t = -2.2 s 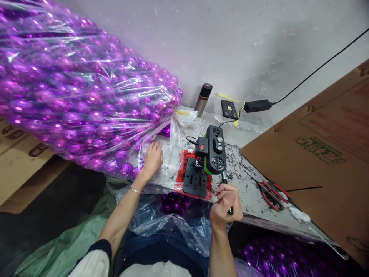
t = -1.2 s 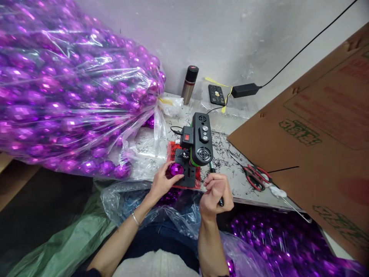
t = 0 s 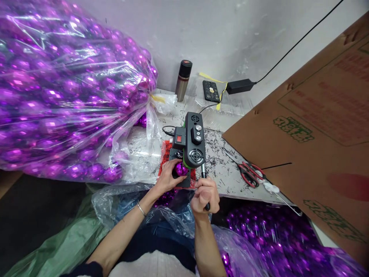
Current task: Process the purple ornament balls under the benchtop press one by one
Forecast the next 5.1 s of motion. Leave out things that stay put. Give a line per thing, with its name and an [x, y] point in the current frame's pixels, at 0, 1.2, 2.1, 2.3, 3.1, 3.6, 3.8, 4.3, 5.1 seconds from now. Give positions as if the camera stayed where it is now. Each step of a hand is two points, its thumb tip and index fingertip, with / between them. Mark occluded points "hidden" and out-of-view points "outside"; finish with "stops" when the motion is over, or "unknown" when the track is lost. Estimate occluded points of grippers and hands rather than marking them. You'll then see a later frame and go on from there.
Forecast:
purple ornament ball: hidden hidden hidden hidden [164, 163] [174, 165] [178, 166] [182, 168] [183, 169]
left hand: [184, 176]/[182, 161] [186, 175]/[183, 161] [132, 139]/[132, 126] [133, 134]/[128, 123] [163, 160]/[163, 155] [178, 169]/[172, 159] [181, 173]/[176, 160] [185, 176]/[180, 161] [185, 176]/[181, 161]
right hand: [204, 190]/[193, 195] [202, 193]/[191, 196] [205, 186]/[194, 194] [204, 187]/[194, 194] [208, 184]/[197, 193] [209, 183]/[198, 193] [208, 183]/[198, 193] [204, 189]/[193, 194] [203, 192]/[192, 194]

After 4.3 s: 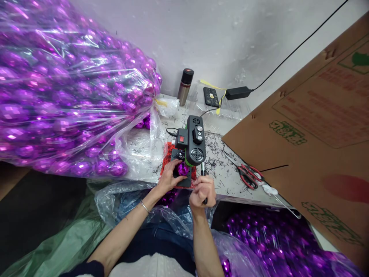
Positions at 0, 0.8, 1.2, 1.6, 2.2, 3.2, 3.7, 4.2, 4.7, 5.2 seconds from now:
purple ornament ball: [183, 168] [184, 170] [184, 169] [172, 185] hidden hidden hidden hidden hidden hidden
purple ornament ball: hidden hidden hidden hidden [147, 119] [178, 169] [182, 170] stops
left hand: [186, 176]/[182, 162] [186, 177]/[182, 162] [187, 176]/[183, 161] [168, 168]/[166, 156] [153, 126]/[146, 118] [179, 176]/[175, 162] [183, 177]/[179, 164] [185, 174]/[182, 162] stops

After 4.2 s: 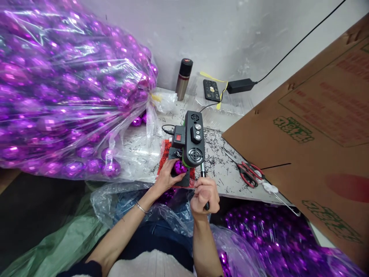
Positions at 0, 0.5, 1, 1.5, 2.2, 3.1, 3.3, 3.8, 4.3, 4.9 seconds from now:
purple ornament ball: [137, 121] [137, 121] [137, 121] [137, 121] [137, 117] [146, 155] [163, 167] [178, 168] stops
left hand: [183, 173]/[180, 161] [183, 172]/[180, 161] [183, 172]/[180, 160] [183, 172]/[180, 159] [140, 119]/[133, 114] [143, 149]/[148, 146] [162, 162]/[163, 157] [181, 172]/[176, 159] [185, 173]/[179, 159] [185, 173]/[179, 159]
right hand: [203, 188]/[192, 194] [202, 192]/[190, 194] [201, 192]/[190, 194] [204, 186]/[194, 195] [203, 185]/[193, 194] [207, 183]/[196, 193] [208, 182]/[196, 193] [205, 184]/[195, 193] [202, 186]/[192, 192] [201, 192]/[190, 194]

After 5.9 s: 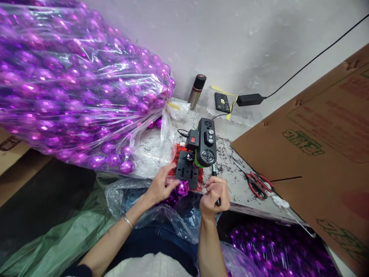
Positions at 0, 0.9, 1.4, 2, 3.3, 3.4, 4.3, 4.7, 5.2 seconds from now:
purple ornament ball: [152, 125] [166, 150] [176, 167] [187, 168] [191, 170] [191, 171] [189, 175] hidden hidden
purple ornament ball: hidden hidden [151, 125] [151, 125] [151, 125] [151, 125] [151, 125] [151, 125] [158, 122]
right hand: [217, 184]/[205, 193] [214, 187]/[203, 193] [217, 184]/[206, 191] [216, 185]/[204, 193] [212, 193]/[200, 195] [212, 194]/[200, 195] [222, 181]/[209, 189] [213, 186]/[203, 193] [212, 186]/[202, 194]

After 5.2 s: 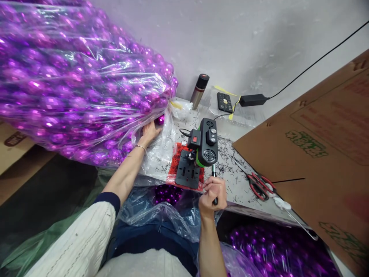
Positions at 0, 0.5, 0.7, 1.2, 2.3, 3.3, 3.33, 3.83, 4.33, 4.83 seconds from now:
press lever with black grip: [214, 185] [214, 185] [215, 185] [215, 184] [219, 184] [212, 186] [212, 186] [212, 185] [222, 183] [216, 185]
purple ornament ball: [160, 120] [159, 121] [156, 136] [176, 164] [189, 167] [192, 169] [192, 169] [191, 169] [185, 177] hidden
left hand: [161, 128]/[155, 119] [165, 127]/[159, 120] [157, 134]/[158, 133] [174, 162]/[173, 158] [191, 174]/[186, 160] [193, 177]/[188, 164] [193, 177]/[188, 164] [194, 177]/[189, 163] [187, 184]/[187, 171] [156, 137]/[154, 132]
right hand: [213, 185]/[203, 192] [213, 185]/[203, 191] [214, 185]/[203, 191] [213, 184]/[203, 190] [217, 182]/[207, 190] [214, 191]/[200, 192] [214, 191]/[200, 192] [211, 191]/[200, 192] [223, 180]/[210, 189] [217, 184]/[205, 191]

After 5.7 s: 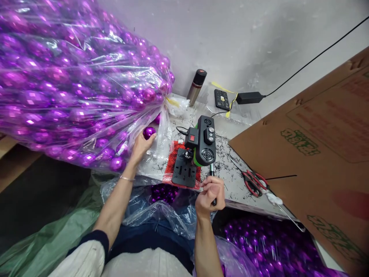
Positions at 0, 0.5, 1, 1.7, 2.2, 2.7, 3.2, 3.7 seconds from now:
press lever with black grip: [213, 185] [222, 183] [219, 184] [215, 185] [209, 185] [207, 184] [204, 185] [210, 185]
purple ornament ball: [149, 133] [174, 162] [186, 168] [187, 168] [187, 169] [187, 167] [186, 165] [178, 192]
left hand: [155, 135]/[150, 129] [175, 163]/[173, 155] [189, 176]/[186, 161] [190, 173]/[187, 161] [190, 174]/[187, 162] [189, 173]/[187, 161] [190, 169]/[186, 159] [180, 196]/[177, 174]
right hand: [213, 186]/[202, 191] [223, 179]/[209, 188] [219, 181]/[207, 189] [213, 186]/[202, 192] [210, 191]/[198, 192] [208, 191]/[197, 191] [206, 188]/[197, 190] [210, 182]/[199, 189]

